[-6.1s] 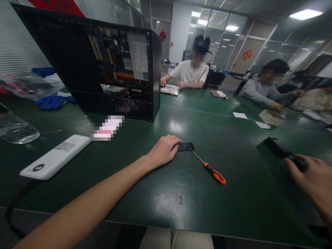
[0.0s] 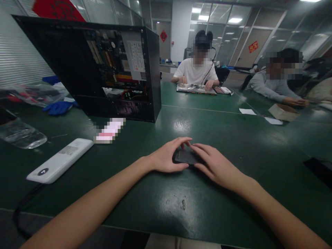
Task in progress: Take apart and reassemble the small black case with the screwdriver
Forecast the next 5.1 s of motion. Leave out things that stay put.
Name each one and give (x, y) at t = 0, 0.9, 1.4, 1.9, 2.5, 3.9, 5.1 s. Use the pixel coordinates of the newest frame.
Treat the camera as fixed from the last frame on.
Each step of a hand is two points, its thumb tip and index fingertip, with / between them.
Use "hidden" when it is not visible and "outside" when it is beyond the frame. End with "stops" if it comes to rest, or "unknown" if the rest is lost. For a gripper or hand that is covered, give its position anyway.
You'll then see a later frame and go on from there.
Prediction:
orange and black screwdriver: hidden (233, 138) (216, 137) (216, 137) (217, 136) (206, 136) (209, 144)
small black case body: (187, 158) (191, 163) stops
left hand: (186, 167)/(194, 141) (189, 165)/(192, 155) (190, 166)/(195, 156) stops
right hand: (196, 166)/(190, 149) (232, 141)/(230, 136) (214, 134)/(214, 134) (214, 134)/(215, 133) (217, 129)/(217, 131) (204, 139)/(202, 139) (207, 148)/(201, 148)

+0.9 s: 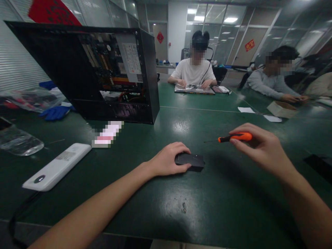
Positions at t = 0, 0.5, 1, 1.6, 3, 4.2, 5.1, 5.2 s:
orange and black screwdriver: (232, 138) (215, 137) (215, 137) (216, 136) (205, 137) (208, 144) (208, 137) (206, 135)
right hand: (232, 140)/(229, 136) (213, 134)/(212, 134) (213, 134)/(214, 133) (215, 129)/(216, 131) (203, 140)/(200, 140) (207, 148)/(200, 149) (201, 141)/(202, 137) (203, 138)/(201, 138)

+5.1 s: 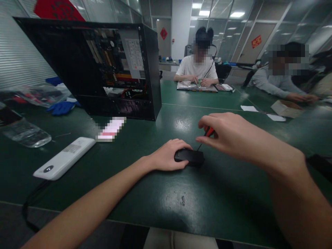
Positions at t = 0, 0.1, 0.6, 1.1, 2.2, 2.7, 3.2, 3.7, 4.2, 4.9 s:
orange and black screwdriver: (207, 133) (206, 132) (204, 141) (201, 142) (196, 142) (195, 146) (195, 147) (196, 145) (198, 143) (198, 141)
right hand: (201, 138)/(202, 133) (203, 134)/(202, 134) (205, 146)/(201, 148) (198, 149)/(197, 149) (193, 144)/(187, 146) (193, 151)/(185, 149) (193, 155)/(188, 153) (193, 152)/(194, 148) (190, 147)/(196, 144) (193, 145)/(196, 143)

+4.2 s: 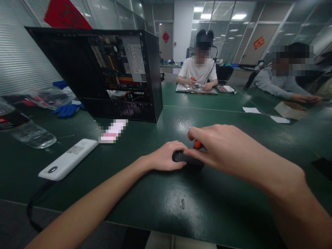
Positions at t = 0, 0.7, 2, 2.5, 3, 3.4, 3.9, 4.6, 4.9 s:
orange and black screwdriver: (197, 145) (203, 144) (201, 146) (209, 138) (238, 148) (239, 149) (236, 158) (230, 163) (228, 164)
small black case lid: (185, 157) (187, 157) (188, 157) (190, 157) stops
left hand: (185, 165)/(190, 157) (185, 164)/(191, 155) (184, 164)/(190, 155) (185, 165)/(190, 154) (192, 166)/(195, 154) stops
right hand: (190, 149)/(196, 146) (193, 147)/(195, 145) (193, 148)/(193, 147) (200, 142)/(195, 134) (232, 143)/(235, 141) (234, 143)/(238, 142) (235, 162)/(232, 157) (226, 169)/(229, 168) (224, 170)/(227, 170)

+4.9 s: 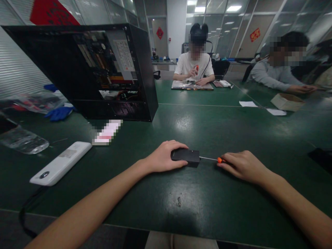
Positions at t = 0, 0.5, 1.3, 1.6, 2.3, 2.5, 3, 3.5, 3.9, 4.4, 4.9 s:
orange and black screwdriver: (222, 160) (225, 158) hidden hidden (207, 182) stops
small black case body: (187, 158) (186, 157) (185, 158) (184, 159) (184, 157) (184, 157) (184, 157) (180, 157) (276, 116) (284, 125) (300, 141)
small black case lid: (187, 154) (186, 154) (184, 155) (182, 154) (183, 143) (182, 145) stops
left hand: (187, 164)/(189, 150) (182, 162)/(184, 151) (182, 162)/(184, 151) (181, 162)/(184, 150) (174, 138)/(177, 138) (174, 139)/(177, 138) (172, 139)/(176, 138) (171, 138)/(176, 138) (173, 140)/(177, 140) (173, 140)/(178, 141) (170, 138)/(176, 134)
right hand: (220, 166)/(224, 166) (224, 163)/(224, 161) (192, 166)/(189, 153) (192, 163)/(190, 155) (192, 138)/(190, 140) (191, 140)/(189, 143) (190, 144)/(190, 142) (182, 165)/(178, 150) (271, 119)/(279, 112) unknown

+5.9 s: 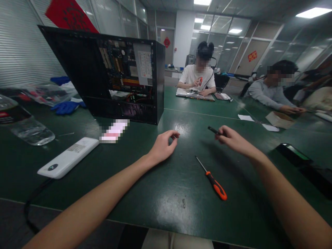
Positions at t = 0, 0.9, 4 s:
small black case lid: (214, 131) (291, 147) (289, 152)
left hand: (176, 140)/(181, 136) (177, 141)/(182, 138) (180, 143)/(184, 143)
right hand: (216, 137)/(218, 137) (291, 148)/(298, 151) unknown

